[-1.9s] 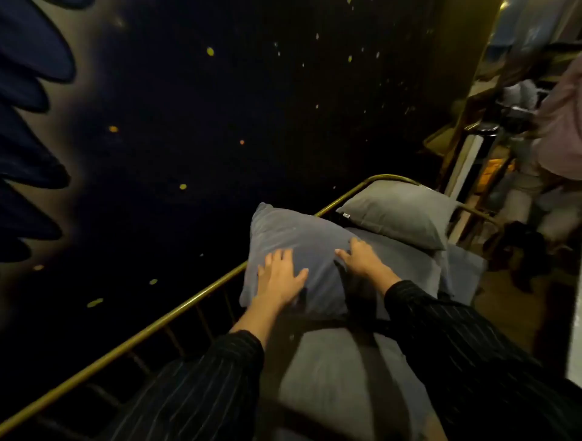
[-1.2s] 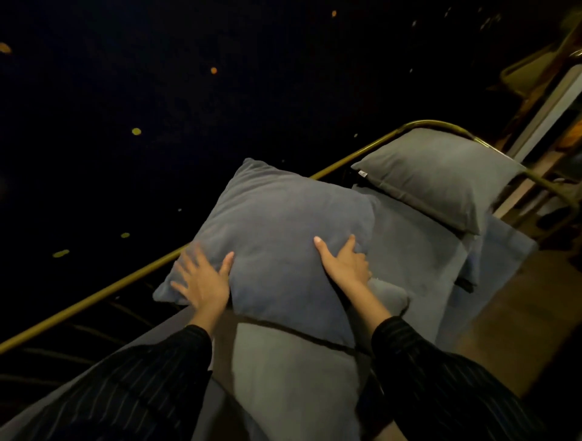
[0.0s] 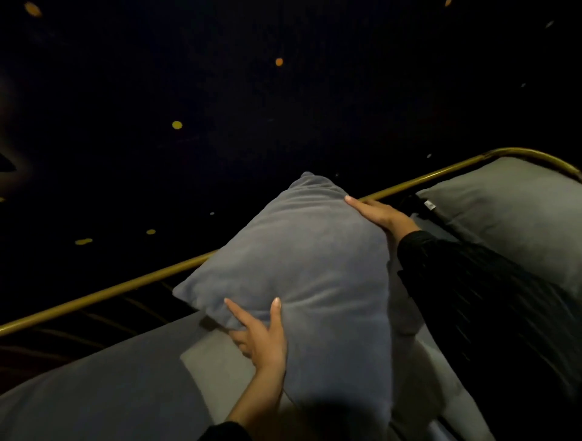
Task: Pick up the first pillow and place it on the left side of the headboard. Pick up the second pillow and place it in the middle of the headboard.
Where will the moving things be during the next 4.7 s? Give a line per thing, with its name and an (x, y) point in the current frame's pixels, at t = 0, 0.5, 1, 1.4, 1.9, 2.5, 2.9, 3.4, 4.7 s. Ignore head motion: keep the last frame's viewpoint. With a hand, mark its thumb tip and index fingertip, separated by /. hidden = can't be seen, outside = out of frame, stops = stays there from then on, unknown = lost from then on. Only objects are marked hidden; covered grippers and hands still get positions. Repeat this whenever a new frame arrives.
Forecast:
blue-gray velvet pillow: (309, 291) (303, 314) (135, 357) outside outside outside outside stops
gray pillow with zipper: (223, 373) (223, 373) (223, 373) (223, 373) (223, 373) (223, 373) (223, 373) (316, 384) (111, 329)
left hand: (275, 299)/(226, 300) (218, 308)/(218, 330) outside outside outside outside outside/(88, 415) (263, 315)/(258, 301) outside
right hand: (343, 195)/(360, 206) (326, 207)/(350, 200) (152, 261)/(222, 244) outside/(94, 417) outside outside outside/(157, 421) (363, 378)/(407, 384) (99, 371)/(166, 332)

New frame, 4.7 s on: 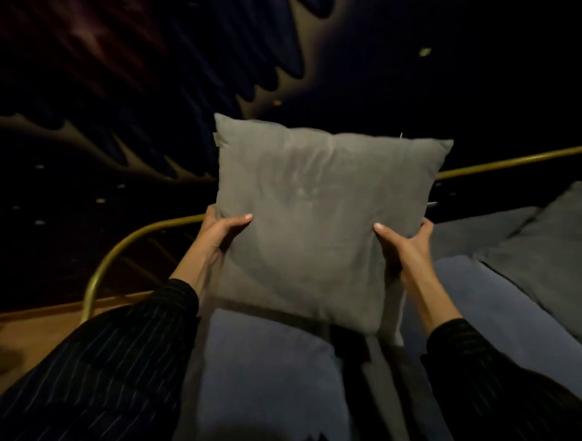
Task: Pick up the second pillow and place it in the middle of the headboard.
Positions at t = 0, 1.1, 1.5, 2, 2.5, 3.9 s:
gray pillow with zipper: (318, 223) (255, 242) (248, 236) (236, 240) stops
blue-gray velvet pillow: (500, 318) (500, 318) (500, 318) (500, 318) (500, 318) (410, 346)
left hand: (251, 217)/(231, 206) (190, 237)/(170, 255) (219, 263)/(194, 275) (382, 304)/(368, 287) (472, 309)/(448, 294) (433, 302)/(386, 314)
right hand: (374, 226)/(408, 215) (279, 239)/(303, 223) (281, 255)/(297, 242) (445, 311)/(449, 312) (566, 338)/(577, 343) (558, 303)/(540, 315)

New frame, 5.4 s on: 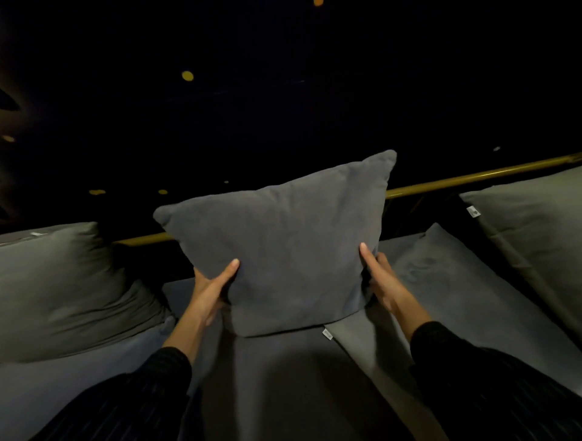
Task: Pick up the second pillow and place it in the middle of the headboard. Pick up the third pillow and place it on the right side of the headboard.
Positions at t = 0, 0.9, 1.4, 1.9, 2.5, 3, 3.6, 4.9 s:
blue-gray velvet pillow: (291, 250) (288, 234) stops
flat gray velvet pillow: (446, 305) (446, 305) (461, 342) (457, 339) outside outside (323, 434) (321, 375)
left hand: (238, 260)/(212, 248) (349, 347)/(336, 328) (427, 278)/(403, 278) (428, 262)/(414, 273) (461, 352)/(435, 334) outside/(241, 417) (260, 413)/(245, 400) (382, 371)/(367, 354)
right hand: (361, 242)/(363, 247) (452, 395)/(465, 403) (511, 374)/(559, 416) (511, 376)/(556, 410) outside outside/(431, 423) (387, 389)/(405, 386) (424, 364)/(422, 344)

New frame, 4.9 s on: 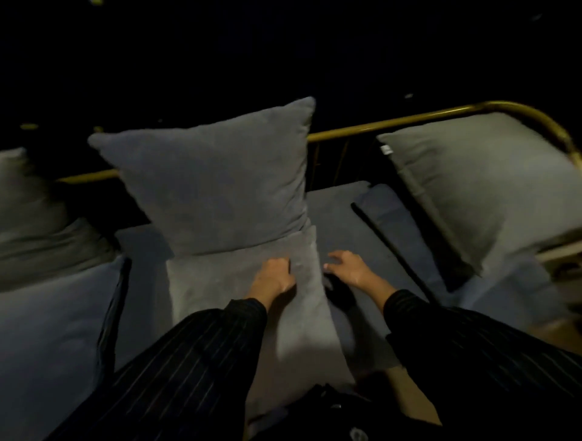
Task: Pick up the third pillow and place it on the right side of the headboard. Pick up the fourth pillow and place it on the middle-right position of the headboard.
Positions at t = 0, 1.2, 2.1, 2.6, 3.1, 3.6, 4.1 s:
gray pillow with white tag: (482, 186) (467, 192) (374, 254) (271, 299) (242, 276) stops
blue-gray velvet pillow: (436, 259) (436, 259) (436, 259) (436, 259) (436, 259) (494, 197) (500, 189)
left hand: (292, 276)/(284, 268) (471, 188)/(411, 178) (386, 258)/(320, 237) (285, 312)/(219, 297) (398, 232)/(377, 217) (425, 206)/(393, 214) (430, 199)/(391, 220)
right hand: (325, 269)/(330, 257) (548, 143)/(547, 153) (469, 224)/(464, 209) (348, 310)/(342, 259) (421, 244)/(413, 228) (475, 178)/(477, 169) (493, 166)/(490, 169)

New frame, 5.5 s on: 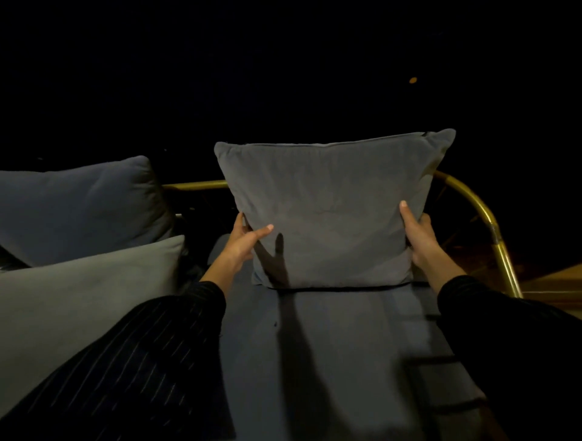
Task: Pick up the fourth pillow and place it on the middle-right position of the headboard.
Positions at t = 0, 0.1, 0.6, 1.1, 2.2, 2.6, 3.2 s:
gray pillow with white tag: (77, 305) (77, 305) (77, 305) (77, 305) (128, 347) (221, 347) (351, 366)
left hand: (273, 223)/(249, 210) (274, 211)/(248, 203) (281, 192)/(249, 189) (254, 209)/(234, 203) outside (78, 335)/(98, 325) (289, 320)/(274, 323)
right hand: (401, 197)/(413, 207) (404, 197)/(413, 206) (409, 186)/(419, 181) (392, 218)/(408, 231) (118, 317)/(160, 304) (249, 317)/(270, 305) (431, 335)/(429, 338)

